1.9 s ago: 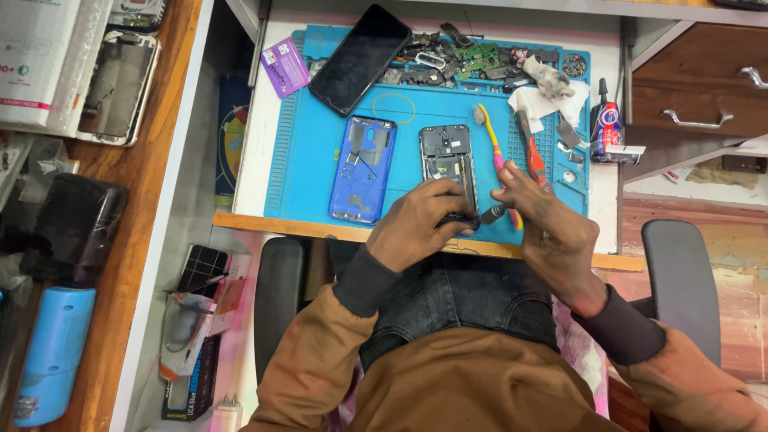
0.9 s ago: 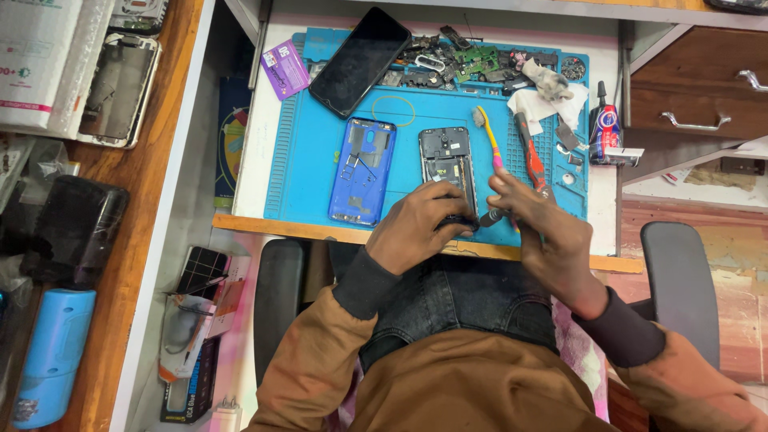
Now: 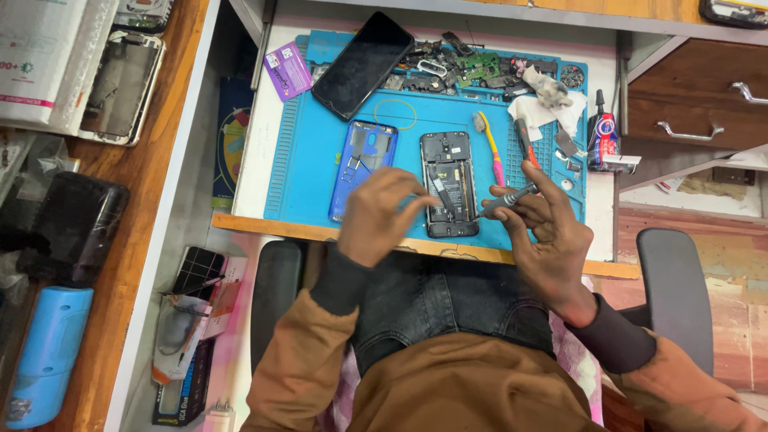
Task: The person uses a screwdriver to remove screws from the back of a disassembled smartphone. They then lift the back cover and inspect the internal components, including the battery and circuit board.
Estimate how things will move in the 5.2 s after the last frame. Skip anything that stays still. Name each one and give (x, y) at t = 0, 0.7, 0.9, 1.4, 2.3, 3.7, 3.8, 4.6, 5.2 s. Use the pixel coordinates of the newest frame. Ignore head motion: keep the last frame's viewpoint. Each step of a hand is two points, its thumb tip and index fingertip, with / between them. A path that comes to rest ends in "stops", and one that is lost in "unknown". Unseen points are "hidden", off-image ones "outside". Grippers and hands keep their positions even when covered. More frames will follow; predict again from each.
silver precision screwdriver: (506, 200) (501, 199) (498, 198) (489, 205) (478, 212) (481, 217) (479, 217) (485, 210) (492, 204)
left hand: (433, 201)/(422, 195) (375, 169)/(360, 189) (375, 166)/(360, 186) (379, 169)/(368, 171) (416, 183)/(407, 179) (459, 238)/(458, 225) (458, 237)/(458, 225) (461, 235)/(459, 225) (372, 162)/(360, 172)
right hand: (501, 209)/(529, 161) (492, 211)/(514, 161) (491, 210)/(513, 159) (483, 216)/(502, 164) (493, 216)/(473, 199) (490, 222)/(480, 191) (488, 224)/(480, 193) (482, 220)/(503, 173) (485, 214)/(513, 163)

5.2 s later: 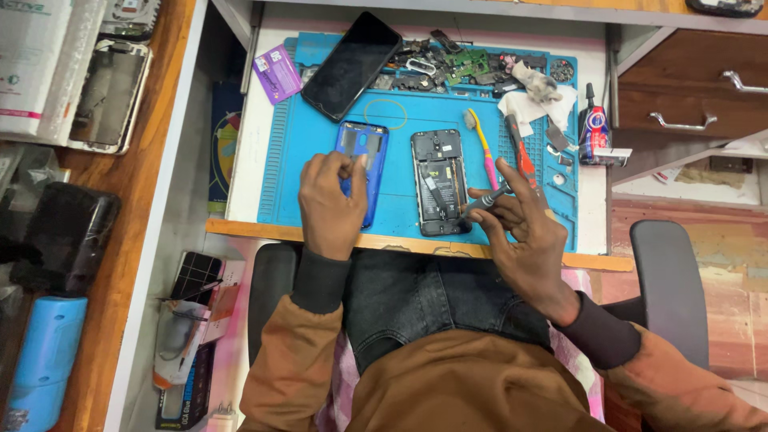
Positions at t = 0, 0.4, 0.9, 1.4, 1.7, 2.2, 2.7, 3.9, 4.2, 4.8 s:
silver precision screwdriver: (486, 200) (472, 205) (473, 207) (463, 209) (447, 215) (450, 220) (453, 216) (464, 207) (481, 194) (452, 195)
left hand: (365, 162)/(354, 173) (360, 169)/(349, 191) (369, 170)/(359, 188) (372, 169)/(362, 188) (374, 168)/(364, 184) (397, 177)/(382, 189) (428, 228)/(435, 218) (439, 233)/(437, 220) (419, 211)/(417, 203) (361, 174)/(350, 189)
right hand: (479, 211)/(505, 159) (468, 216)/(486, 164) (477, 217)/(482, 171) (460, 219)/(466, 176) (440, 232)/(440, 200) (476, 219)/(443, 202) (467, 220)/(447, 190) (460, 217)/(473, 170) (472, 205)/(498, 153) (447, 210)/(458, 153)

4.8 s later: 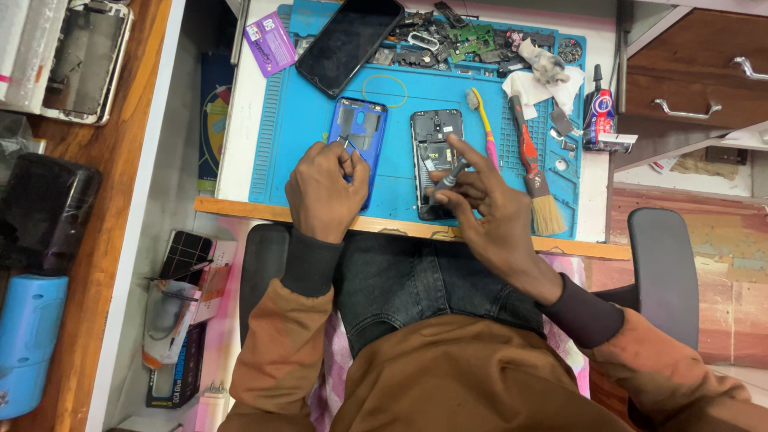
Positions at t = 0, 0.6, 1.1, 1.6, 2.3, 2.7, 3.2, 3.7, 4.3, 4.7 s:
silver precision screwdriver: (450, 179) (495, 162) (485, 168) (472, 160) (467, 162) (456, 160) (459, 161) (501, 145) (493, 145) (497, 173)
small black and silver speaker module: (434, 212) (434, 212) (434, 212) (434, 212) (434, 212) (434, 212) (447, 206) (389, 129) (399, 152) (435, 184)
yellow and pink toothbrush: (491, 144) (491, 144) (491, 144) (491, 144) (491, 144) (491, 144) (491, 144) (509, 154) (523, 197) (523, 197)
left hand: (357, 154)/(346, 170) (424, 192)/(410, 187) (433, 212)/(431, 197) (429, 211)/(436, 185) (440, 216)/(439, 196) (440, 219)/(436, 200) (442, 224)/(442, 201) (386, 148)/(380, 128) (381, 148)/(385, 136) (402, 204)/(405, 188)
right hand: (445, 194)/(458, 135) (491, 164)/(512, 113) (477, 177)/(490, 125) (465, 173)/(468, 120) (463, 176)/(460, 124) (456, 165)/(439, 115) (456, 163)/(444, 125) (492, 128)/(497, 96) (473, 143)/(482, 111) (475, 156)/(435, 168)

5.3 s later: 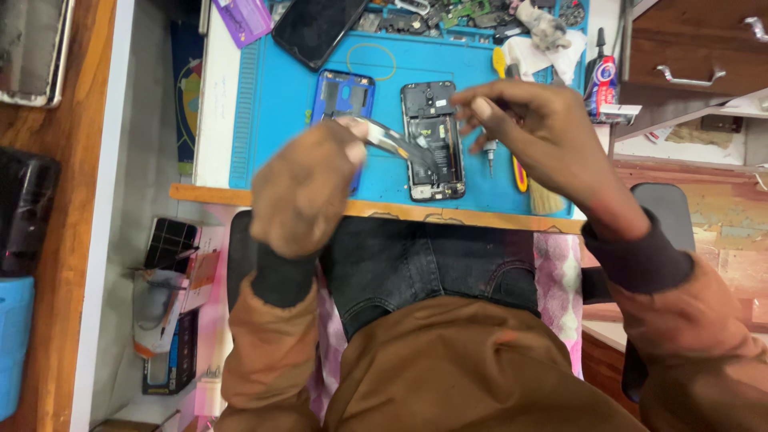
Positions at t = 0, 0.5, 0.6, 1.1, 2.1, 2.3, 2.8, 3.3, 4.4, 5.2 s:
opened smartphone with exposed battery: (433, 140) (434, 142) (437, 143) (462, 116) (536, 113) (540, 115) (545, 110) (546, 105) (501, 103) (483, 84)
small black and silver speaker module: (390, 142) (361, 145) (356, 146) (331, 148) stops
left hand: (360, 145)/(362, 134) (351, 167)/(346, 145) (376, 175)/(370, 154) (416, 148)/(402, 98) (430, 158)/(438, 140) (431, 159)/(437, 143) (434, 160)/(439, 140) (435, 160)/(441, 143) (428, 173)/(419, 163) (375, 188)/(390, 166)
right hand: (477, 111)/(458, 103) (447, 99)/(446, 81) (446, 102)/(452, 80) (463, 114)/(478, 45) (578, 66)/outside (583, 63)/(549, 37) (591, 56)/(556, 12) (591, 51)/(555, 24) (530, 147)/outside (496, 122)/outside

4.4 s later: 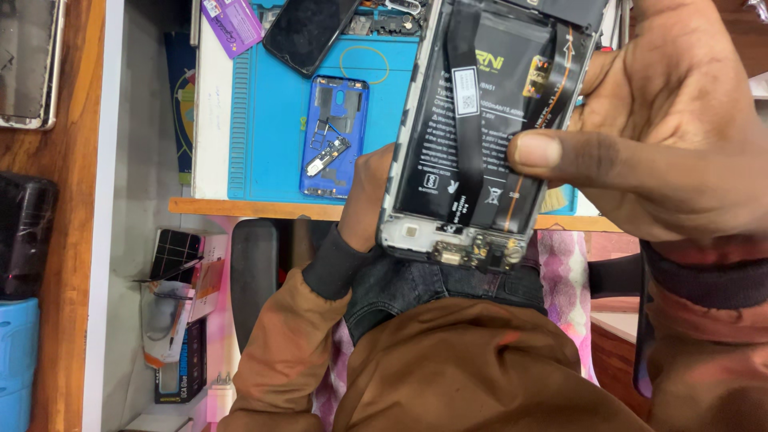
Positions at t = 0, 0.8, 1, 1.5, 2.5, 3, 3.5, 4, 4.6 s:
opened smartphone with exposed battery: (492, 108) (475, 88) (464, 90) (455, 87) (453, 84) (427, 125) (433, 165) (448, 176) (456, 147)
left hand: (428, 174)/(418, 164) (371, 196)/(384, 174) (452, 201)/(444, 169) (432, 188)/(424, 166) (451, 224)/(451, 188) (452, 203)/(470, 175) (459, 173)/(452, 147) (481, 176)/(465, 149) (498, 181)/(484, 162)
right hand: (525, 150)/outside (491, 124)/outside (475, 128)/outside (452, 129)/outside (478, 121)/outside (464, 160)/outside (469, 191)/(433, 19) (496, 179)/(440, 22) (506, 163)/outside

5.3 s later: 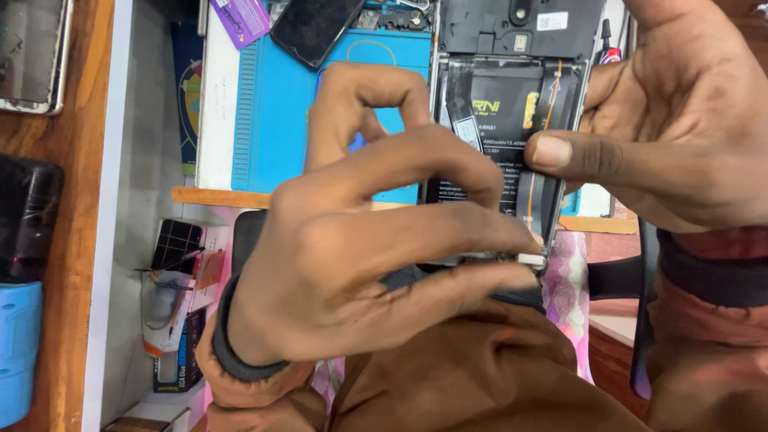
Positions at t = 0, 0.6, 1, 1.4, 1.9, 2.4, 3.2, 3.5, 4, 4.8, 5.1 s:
opened smartphone with exposed battery: (504, 114) (456, 119) (433, 134) (422, 144) (418, 141) (413, 140) (405, 148) (407, 156) (412, 161) stops
silver precision screwdriver: hidden hidden (494, 126) (494, 126) (494, 126) (494, 126) (494, 126) (486, 91) (488, 42) (467, 91) (465, 83)
left hand: (516, 287)/(510, 242) (464, 136)/(442, 29) (445, 149)/(420, 64) (431, 153)/(411, 82) (425, 150)/(407, 79) (420, 150)/(394, 77) (403, 124)/(389, 75) (413, 129)/(398, 77) (420, 133)/(412, 82) (422, 129)/(423, 96) (419, 127)/(418, 93)
right hand: (547, 148)/outside (498, 82)/outside (457, 115)/(454, 54) (447, 133)/(437, 75) (453, 128)/(438, 73) (443, 120)/(436, 75) (472, 123)/(506, 108) (482, 105)/(486, 76) (478, 66)/outside (448, 104)/(471, 78) (471, 86)/(476, 56)

